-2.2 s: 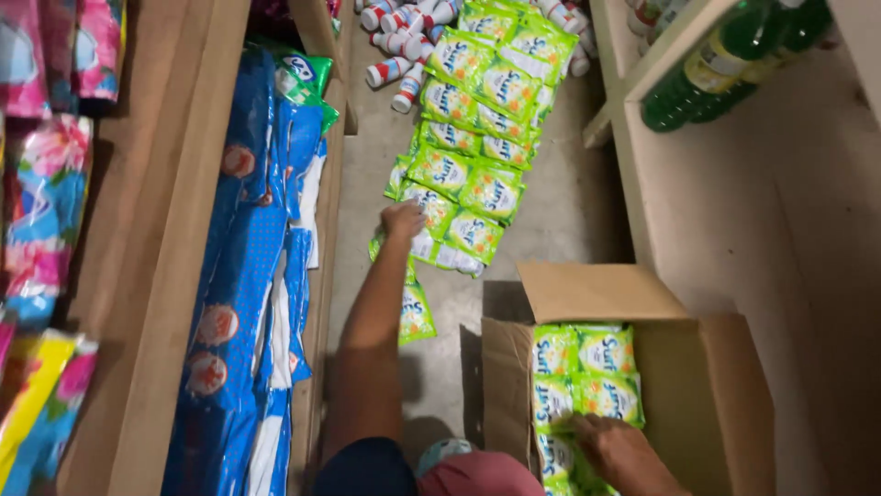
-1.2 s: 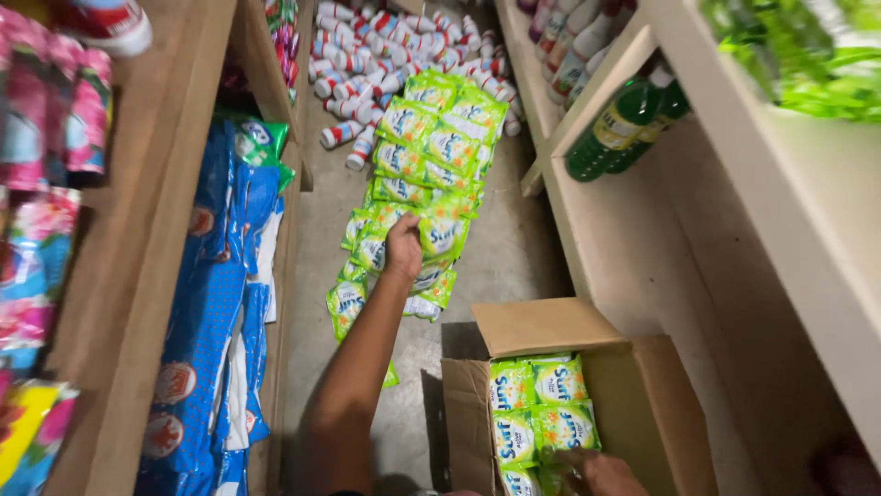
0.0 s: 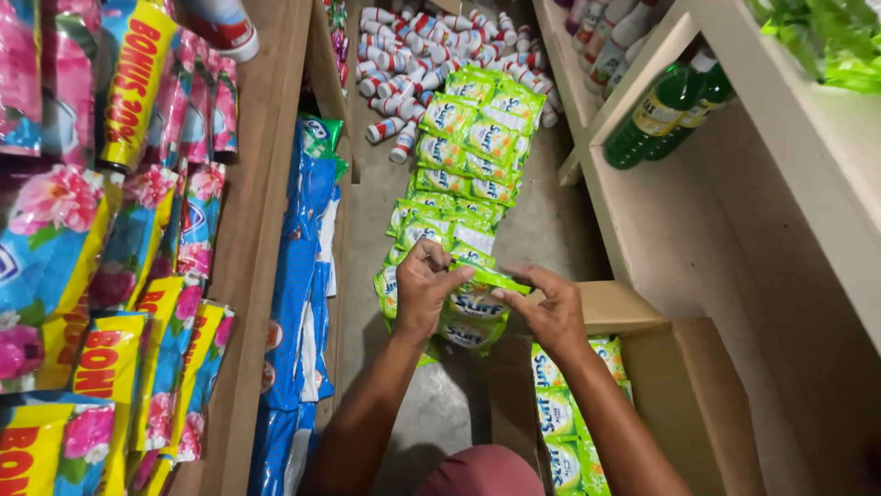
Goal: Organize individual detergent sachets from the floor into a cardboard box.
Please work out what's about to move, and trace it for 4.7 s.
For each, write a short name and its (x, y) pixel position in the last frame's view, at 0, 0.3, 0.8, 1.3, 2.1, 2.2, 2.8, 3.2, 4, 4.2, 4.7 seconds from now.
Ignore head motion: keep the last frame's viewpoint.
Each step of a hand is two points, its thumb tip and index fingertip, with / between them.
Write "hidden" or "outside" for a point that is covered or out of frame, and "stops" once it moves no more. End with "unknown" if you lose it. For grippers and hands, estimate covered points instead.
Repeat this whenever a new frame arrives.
green Surf sachet strip: (475, 300) (482, 296) (477, 301) (523, 268) (539, 287) (551, 297) (654, 318) (675, 313) (601, 293) (575, 285) (647, 312)
left hand: (468, 271)/(439, 263) (480, 287)/(456, 267) (481, 275)/(465, 247) (537, 294)/(537, 244) (558, 331)/(593, 216) (567, 348)/(606, 255) (679, 346)/(688, 277) (697, 309)/(699, 255) (607, 271)/(592, 237) (561, 246)/(551, 232) (533, 275)/(573, 269)
right hand: (499, 294)/(505, 267) (504, 299)/(509, 278) (502, 296)/(501, 290) (577, 244)/(581, 242) (640, 282)/(593, 268) (671, 276)/(637, 259) (750, 335)/(710, 300) (696, 341)/(717, 299) (666, 376)/(627, 328) (702, 359)/(641, 318) (726, 326)/(724, 322)

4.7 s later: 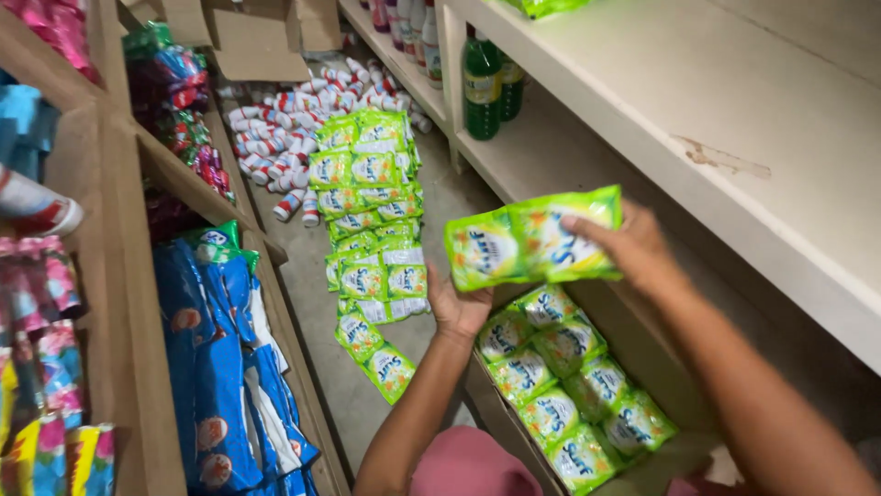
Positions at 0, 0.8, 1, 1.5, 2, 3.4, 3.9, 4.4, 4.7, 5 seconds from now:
green Surf sachet strip: (533, 241) (560, 280) (580, 289) (603, 369) (597, 394) (570, 376) (545, 372) (518, 371) (528, 378) (540, 380)
green Surf sachet strip: (381, 280) (381, 280) (381, 280) (381, 280) (381, 280) (381, 280) (381, 280) (367, 269) stops
left hand: (425, 262)/(462, 238) (496, 264)/(504, 256) (502, 278)/(513, 268) (534, 384)/(542, 354) (549, 402)/(546, 398) (494, 256)/(507, 266) (353, 325)/(354, 327) (360, 277)/(344, 286) (347, 268)/(351, 271) (323, 270)/(331, 257)
right hand: (571, 223)/(580, 218) (614, 259)/(590, 271) (638, 263)/(615, 281) (614, 352)/(644, 341) (635, 371)/(641, 356) (595, 377)/(593, 359) (586, 362)/(574, 346) (562, 362)/(549, 350) (570, 363)/(558, 352) (586, 369)/(576, 362)

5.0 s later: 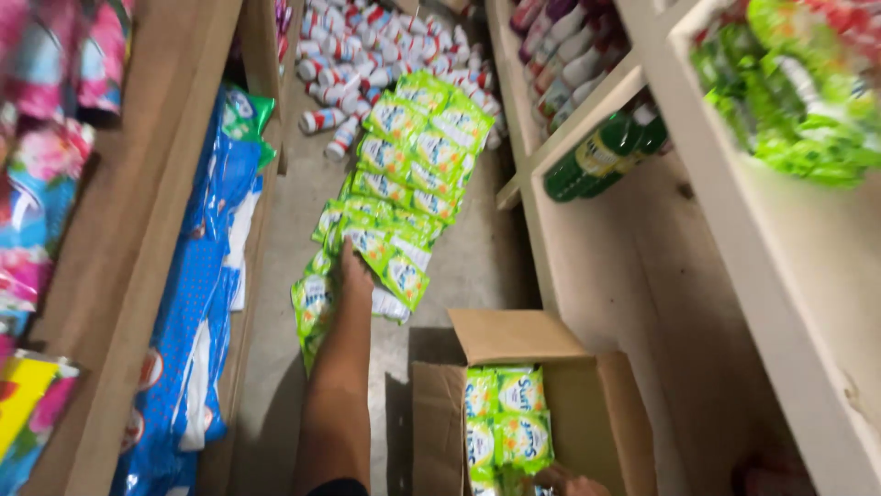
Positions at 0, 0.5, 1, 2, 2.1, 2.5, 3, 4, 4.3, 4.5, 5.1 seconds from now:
green Surf sachet strip: (507, 485) hidden hidden outside stops
green Surf sachet strip: (387, 265) (424, 273) (447, 330) (467, 435) (486, 453) (520, 455) (556, 484) (601, 400) (776, 403) (677, 338) (644, 472)
left hand: (350, 234)/(362, 225) (420, 248)/(423, 254) (488, 295)/(492, 293) (489, 440)/(491, 428) (508, 456)/(513, 439) (565, 491)/(568, 474) outside (642, 439)/(641, 376) outside outside outside/(680, 495)
right hand: (542, 493)/(534, 478) outside/(545, 478) outside/(586, 471) (542, 447)/(547, 434) (553, 476)/(569, 438) (609, 486)/(607, 470) (678, 458)/(642, 438) (835, 413)/(802, 391) (656, 450)/(583, 491) (590, 447)/(519, 486) (732, 469)/(708, 434)

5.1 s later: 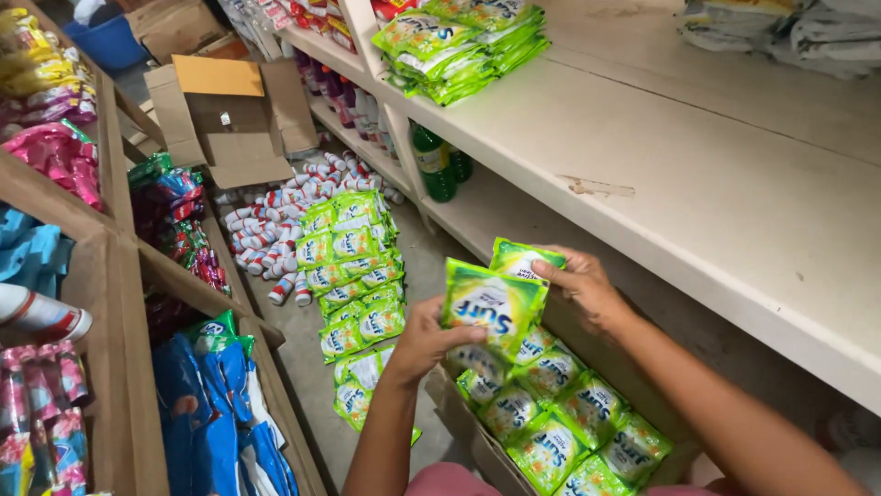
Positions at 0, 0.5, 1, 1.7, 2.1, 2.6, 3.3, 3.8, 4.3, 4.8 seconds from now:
green Surf sachet strip: (498, 310) (497, 310) (514, 317) (499, 309) (503, 291) (453, 293) (462, 260) (494, 316) (548, 316) (590, 411)
left hand: (481, 335)/(483, 307) (497, 322)/(480, 284) (520, 324)/(515, 293) (497, 299)/(490, 270) (505, 300)/(494, 273) (439, 276)/(416, 259) (356, 311)/(389, 272) (435, 339)/(443, 317) (483, 346)/(494, 323) (536, 436)/(543, 407)
right hand: (535, 266)/(523, 257) (535, 286)/(518, 236) (515, 294)/(514, 255) (496, 295)/(511, 268) (513, 292)/(527, 253) (579, 268)/(497, 292) (502, 232)/(506, 224) (548, 284)/(541, 284) (600, 279)/(584, 296) (621, 399)/(620, 360)

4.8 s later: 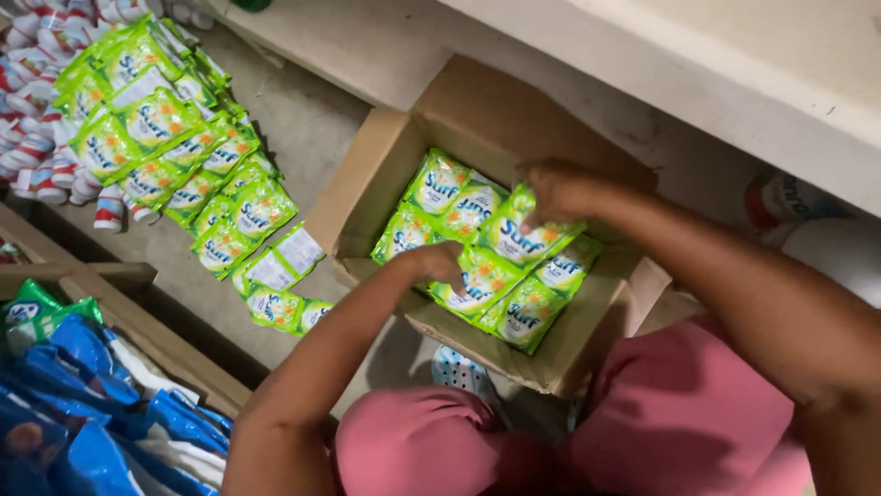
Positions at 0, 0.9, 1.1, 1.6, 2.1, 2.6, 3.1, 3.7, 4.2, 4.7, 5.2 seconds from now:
green Surf sachet strip: (501, 252) (519, 244) (520, 246) (513, 262) (519, 251) (505, 277) (511, 287) stops
green Surf sachet strip: (281, 289) (281, 289) (281, 289) (281, 289) (282, 329) (268, 327) (230, 366) (230, 411) (237, 406) (234, 416) (137, 377)
left hand: (459, 295)/(459, 261) (536, 292)/(533, 280) (486, 247)/(491, 235) (218, 282)/(224, 284) (242, 355)/(246, 365) (232, 344)/(241, 335) (214, 385)/(209, 371) (206, 445)/(200, 435) (199, 446)/(187, 453) (195, 450)/(163, 455) (116, 400)/(70, 377)
right hand: (526, 233)/(516, 190) (535, 236)/(535, 231) (542, 256)/(538, 245) (512, 267)/(506, 246) (522, 258)/(514, 238) (489, 276)/(481, 259) (244, 384)/(203, 364) (220, 411)/(204, 406) (230, 422)/(223, 408) (200, 422)/(209, 411) (258, 241)/(306, 271)

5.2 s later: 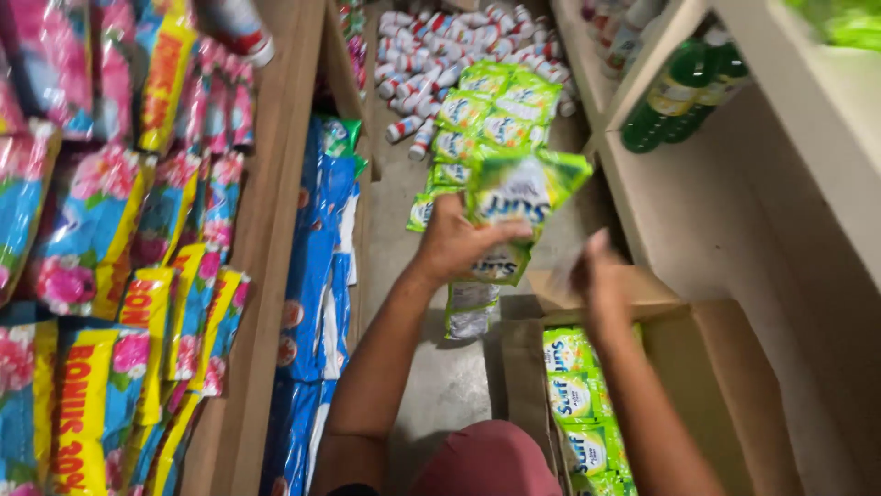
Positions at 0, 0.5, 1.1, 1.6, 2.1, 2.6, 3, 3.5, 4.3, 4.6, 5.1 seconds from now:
green Surf sachet strip: (507, 227) (512, 284) (601, 257) (579, 278) (552, 252) (555, 245) (612, 271) (645, 326) (615, 414) (584, 364) (575, 339)
left hand: (527, 232)/(520, 197) (507, 316)/(524, 230) (607, 252)/(596, 210) (580, 297)/(583, 241) (559, 231)/(541, 204) (499, 228)/(502, 210) (521, 278)/(548, 269) (590, 307)/(593, 295) (553, 417)/(563, 407) (523, 364)/(529, 346) (558, 344)/(560, 329)
right hand: (602, 241)/(583, 281) (597, 253)/(560, 246) (673, 236)/(618, 213) (580, 268)/(588, 239) (704, 281)/(591, 268) (604, 261)/(609, 260) (660, 253)/(665, 253) (729, 337)/(701, 343) (659, 409)/(688, 399) (629, 360)/(662, 356) (608, 334)/(643, 310)

